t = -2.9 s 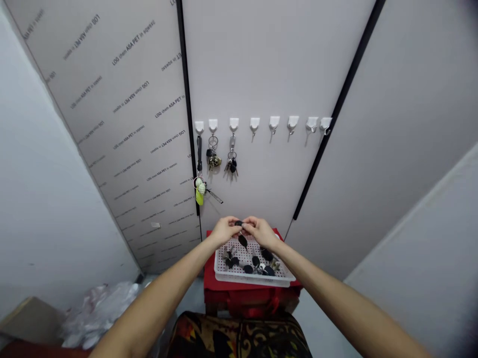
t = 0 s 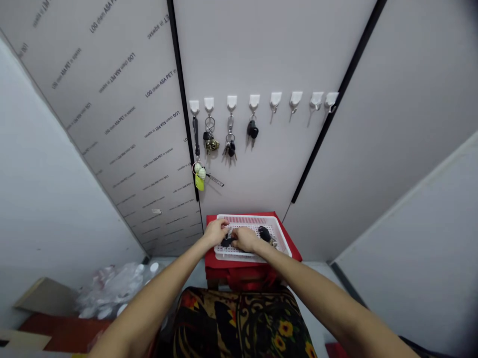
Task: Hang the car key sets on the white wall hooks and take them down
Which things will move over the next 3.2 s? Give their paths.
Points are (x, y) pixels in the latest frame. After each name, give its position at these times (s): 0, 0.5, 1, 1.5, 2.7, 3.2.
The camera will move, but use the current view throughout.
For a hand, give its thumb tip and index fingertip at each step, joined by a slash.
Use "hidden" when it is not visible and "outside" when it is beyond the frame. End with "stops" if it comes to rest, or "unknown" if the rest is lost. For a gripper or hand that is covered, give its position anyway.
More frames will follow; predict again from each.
bunch of black and silver keys: (228, 240) (230, 240) (238, 223) (245, 214) (276, 115) (273, 124)
left hand: (227, 230)/(230, 225) (227, 233)/(232, 227) (238, 230)/(245, 225) (246, 217)/(246, 213) (273, 135)/(274, 127) (262, 181)/(264, 170)
right hand: (235, 244)/(234, 240) (236, 248)/(232, 241) (244, 225)/(242, 222) (250, 216)/(246, 211) (277, 104)/(277, 107) (281, 148)/(277, 145)

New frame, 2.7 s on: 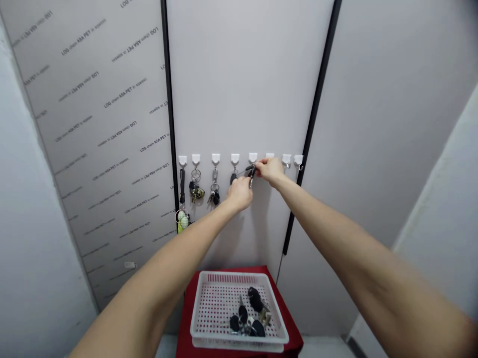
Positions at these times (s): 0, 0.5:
left hand: (250, 190)/(251, 182) (243, 236)/(245, 223)
right hand: (252, 164)/(253, 166) (260, 201)/(256, 197)

